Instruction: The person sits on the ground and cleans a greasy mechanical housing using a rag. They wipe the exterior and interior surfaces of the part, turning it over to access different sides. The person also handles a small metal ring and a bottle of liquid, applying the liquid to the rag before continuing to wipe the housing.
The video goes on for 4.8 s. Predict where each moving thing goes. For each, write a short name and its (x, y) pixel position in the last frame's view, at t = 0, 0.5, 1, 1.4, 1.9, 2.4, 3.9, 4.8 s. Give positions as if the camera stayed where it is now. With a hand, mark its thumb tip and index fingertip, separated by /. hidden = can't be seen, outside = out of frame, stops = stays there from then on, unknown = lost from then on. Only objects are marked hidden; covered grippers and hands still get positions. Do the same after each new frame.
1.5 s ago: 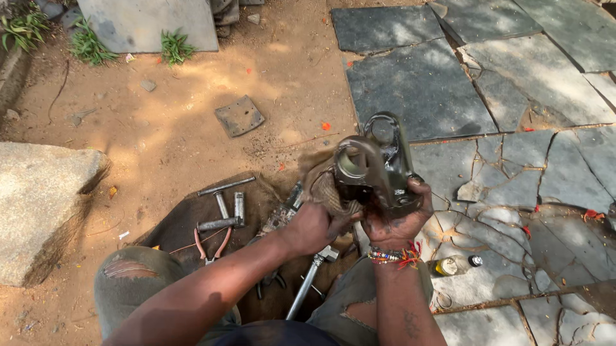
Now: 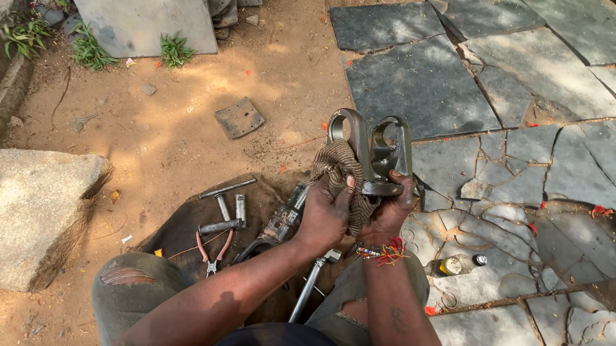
dark metal yoke housing: (375, 159) (386, 155) (381, 154) (386, 161) (364, 196) (329, 226) (340, 195) (288, 214)
brown striped rag: (339, 173) (323, 196) (352, 162) (322, 226) (329, 107) (339, 166) (305, 146) (253, 194)
left hand: (354, 183)/(352, 189) (315, 190)/(319, 190) (364, 184)/(347, 165) (314, 217)/(323, 191) (377, 140)/(388, 127) (345, 150)/(324, 152) (286, 116)/(296, 115) (217, 164)/(283, 165)
right hand: (398, 173)/(385, 158) (421, 176)/(394, 155) (402, 180)/(379, 168) (425, 181)/(394, 158) (396, 198)/(369, 166) (347, 212)/(344, 182) (376, 192)/(349, 164) (274, 248)/(303, 171)

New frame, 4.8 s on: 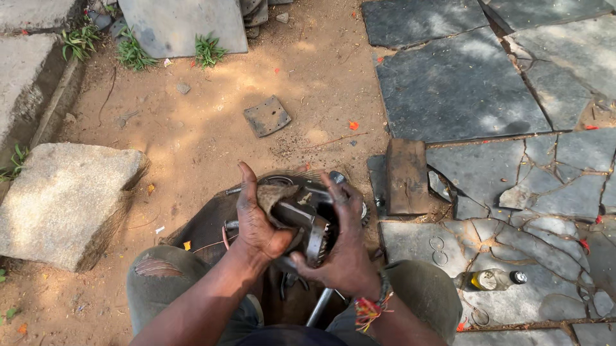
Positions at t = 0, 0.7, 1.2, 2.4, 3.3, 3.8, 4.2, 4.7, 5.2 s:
dark metal yoke housing: (308, 223) (324, 207) (353, 207) (354, 182) (334, 211) (312, 191) (282, 190) (262, 195) (277, 187)
brown striped rag: (274, 200) (296, 227) (286, 182) (360, 192) (310, 199) (285, 197) (374, 186) (347, 171) (435, 172)
left hand: (239, 168)/(306, 171) (324, 259)/(314, 252) (240, 200)/(247, 199) (358, 217)/(341, 220) (305, 181)/(343, 185) (269, 170)/(314, 166) (261, 179)/(291, 169) (251, 171)/(296, 165) (253, 208)/(299, 185)
right hand: (293, 257)/(325, 180) (324, 218)/(329, 193) (387, 203)/(368, 188) (385, 194)/(363, 183) (377, 197)/(351, 188) (347, 170)/(352, 172) (366, 200)/(362, 203) (365, 159)/(368, 164) (451, 194)/(460, 162)

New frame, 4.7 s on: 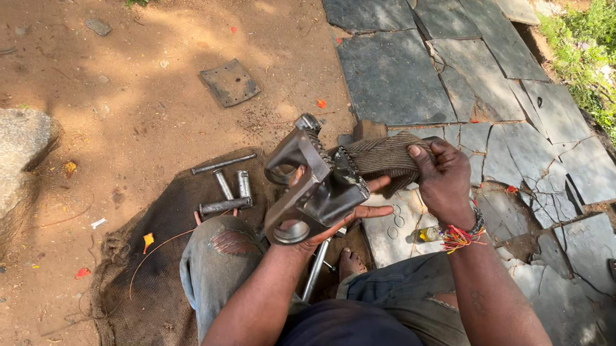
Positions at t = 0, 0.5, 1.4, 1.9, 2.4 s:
dark metal yoke housing: (313, 185) (304, 175) (291, 154) (290, 167) (320, 171)
brown striped rag: (385, 159) (491, 162) (374, 196) (376, 194) (295, 196)
left hand: (306, 157)/(348, 152) (296, 201)/(314, 172) (299, 185)/(297, 154) (280, 178)/(296, 162) (253, 165)/(308, 157)
right hand: (411, 148)/(409, 152) (514, 179)/(512, 155) (388, 191)/(393, 175) (384, 190)/(386, 175) (282, 261)/(311, 182)

